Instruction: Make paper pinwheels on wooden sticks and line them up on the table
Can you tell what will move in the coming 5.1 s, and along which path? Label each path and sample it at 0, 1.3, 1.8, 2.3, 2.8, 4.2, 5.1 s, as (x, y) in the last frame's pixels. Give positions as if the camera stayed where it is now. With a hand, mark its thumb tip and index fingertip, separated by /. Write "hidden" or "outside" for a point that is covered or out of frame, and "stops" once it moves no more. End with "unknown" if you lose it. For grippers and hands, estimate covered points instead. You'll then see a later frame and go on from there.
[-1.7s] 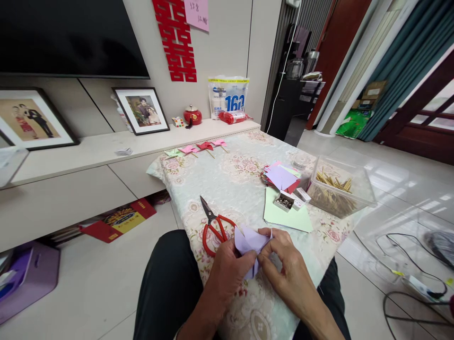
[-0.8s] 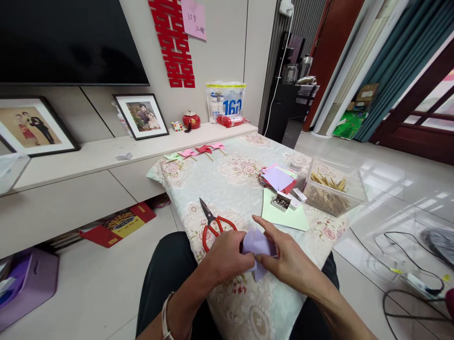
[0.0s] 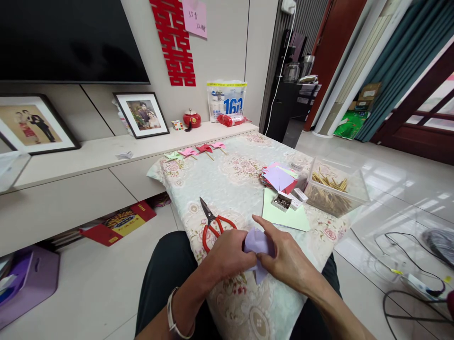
purple paper pinwheel: (258, 247) (256, 247) (250, 241) (253, 242) (253, 246) (253, 247) (257, 252)
left hand: (251, 257)/(250, 259) (260, 244)/(256, 243) (251, 237)/(250, 234) (255, 242)/(253, 244) (256, 248)/(256, 246) (256, 248)/(254, 250) (251, 261)/(249, 261)
right hand: (265, 256)/(253, 216) (260, 241)/(262, 220) (272, 253)/(263, 253) (267, 259)/(263, 267) (263, 254)/(267, 264) (264, 254)/(264, 261) (267, 260)/(253, 220)

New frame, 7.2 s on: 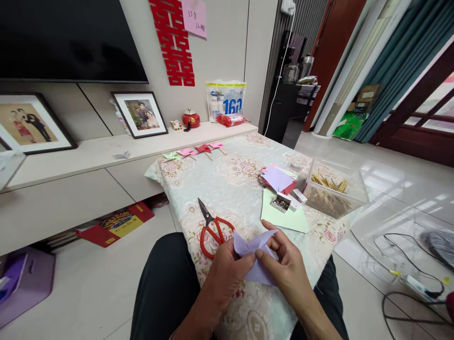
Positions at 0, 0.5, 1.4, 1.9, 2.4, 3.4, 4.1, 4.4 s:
purple paper pinwheel: (255, 254) (246, 248) (249, 252) (248, 253) (249, 253) (253, 242) (256, 213) (256, 215)
left hand: (261, 254)/(259, 251) (249, 245)/(247, 240) (254, 255)/(251, 251) (253, 256)/(251, 254) (251, 256)/(249, 255) (258, 241)/(256, 237) (258, 213)/(255, 210) (257, 215)/(256, 212)
right hand: (258, 247)/(261, 222) (272, 246)/(270, 238) (260, 258)/(263, 271) (259, 259)/(263, 270) (261, 261)/(263, 270) (257, 244)/(260, 215) (286, 201)/(280, 204) (280, 202)/(277, 205)

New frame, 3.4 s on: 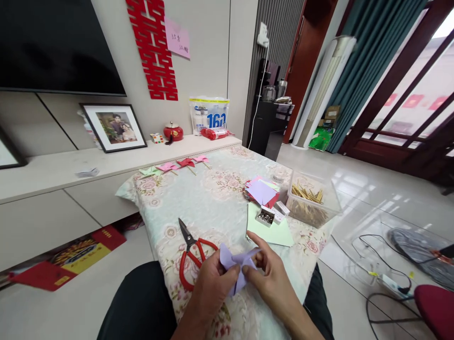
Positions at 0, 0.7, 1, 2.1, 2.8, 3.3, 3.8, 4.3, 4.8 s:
purple paper pinwheel: (239, 264) (241, 231) (241, 233) stops
left hand: (244, 264)/(242, 259) (243, 231)/(241, 227) (242, 233)/(242, 229) stops
right hand: (243, 266)/(246, 233) (270, 215)/(265, 219) (265, 216)/(262, 220) (268, 213)/(266, 216) (271, 214)/(267, 217) (268, 215)/(268, 219) (269, 212)/(266, 218) (266, 213)/(263, 218) (267, 211)/(268, 218)

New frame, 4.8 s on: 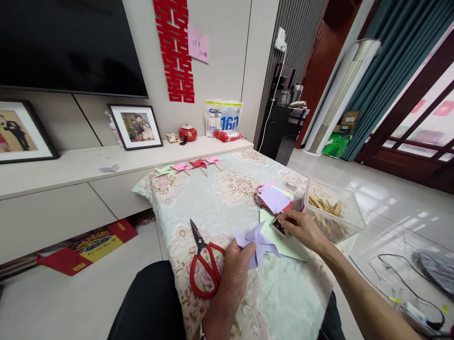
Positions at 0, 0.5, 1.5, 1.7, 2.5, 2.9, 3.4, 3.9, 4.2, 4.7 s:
purple paper pinwheel: (256, 244) (255, 243) (238, 233) (238, 234) (238, 235) (238, 235) (238, 235) (238, 235) (239, 235) (244, 237)
small metal thumbtack: hidden (275, 233) hidden hidden hidden hidden hidden hidden hidden (258, 257)
left hand: (257, 243)/(257, 237) (257, 242)/(255, 237) (240, 233)/(237, 232) (242, 234)/(238, 232) (241, 235)/(237, 230) (241, 235)/(237, 231) (240, 235)/(236, 232) (241, 235)/(237, 233) (242, 235)/(238, 233) (243, 236)/(244, 232)
right hand: (281, 221)/(282, 228) (276, 235)/(275, 232) (258, 249)/(252, 251) (256, 253)/(253, 254) (255, 256)/(250, 256) (254, 255)/(250, 256) (253, 259)/(249, 259) (257, 258)/(251, 261) (255, 257)/(250, 262) (265, 258)/(259, 266)

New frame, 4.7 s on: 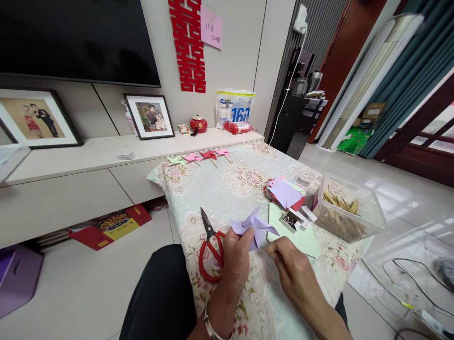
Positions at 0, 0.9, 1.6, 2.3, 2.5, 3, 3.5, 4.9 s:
purple paper pinwheel: (253, 229) (258, 233) (259, 234) (260, 234) (260, 234) (260, 234) (260, 235) (265, 237)
small metal thumbtack: (267, 248) (263, 236) (265, 236) (265, 236) (265, 236) (267, 236) (266, 236) hidden
left hand: (252, 227)/(253, 224) (265, 233)/(264, 231) (265, 235)/(264, 230) (263, 236)/(263, 230) (263, 236)/(263, 229) (264, 236)/(264, 234) (265, 236)/(264, 233) (265, 239)/(262, 237)
right hand: (274, 251)/(268, 258) (268, 234)/(264, 241) (269, 234)/(267, 242) (268, 234)/(267, 243) (268, 235)/(267, 244) (269, 235)/(269, 244) (269, 235)/(269, 243) (269, 236)/(273, 219)

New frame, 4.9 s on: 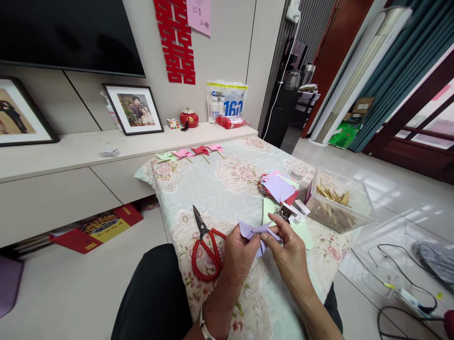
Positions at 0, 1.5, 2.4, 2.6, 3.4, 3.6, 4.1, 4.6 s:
purple paper pinwheel: (259, 233) (261, 234) (260, 234) (261, 234) (271, 250) (275, 253) (273, 243) (288, 240)
thin wooden stick: hidden hidden hidden hidden (277, 230) (271, 230) (266, 236) (261, 243)
left hand: (259, 235)/(257, 233) (264, 234)/(258, 232) (262, 232)/(260, 231) (264, 233)/(261, 231) (274, 249)/(267, 247) (277, 253)/(271, 248) (275, 244)/(269, 243) (260, 234)/(268, 233)
right hand: (264, 232)/(267, 215) (267, 233)/(263, 222) (321, 189)/(325, 191) (319, 190)/(323, 189) (277, 221)/(280, 227) (274, 223)/(272, 227) (275, 244)/(273, 244) (294, 247)/(290, 241)

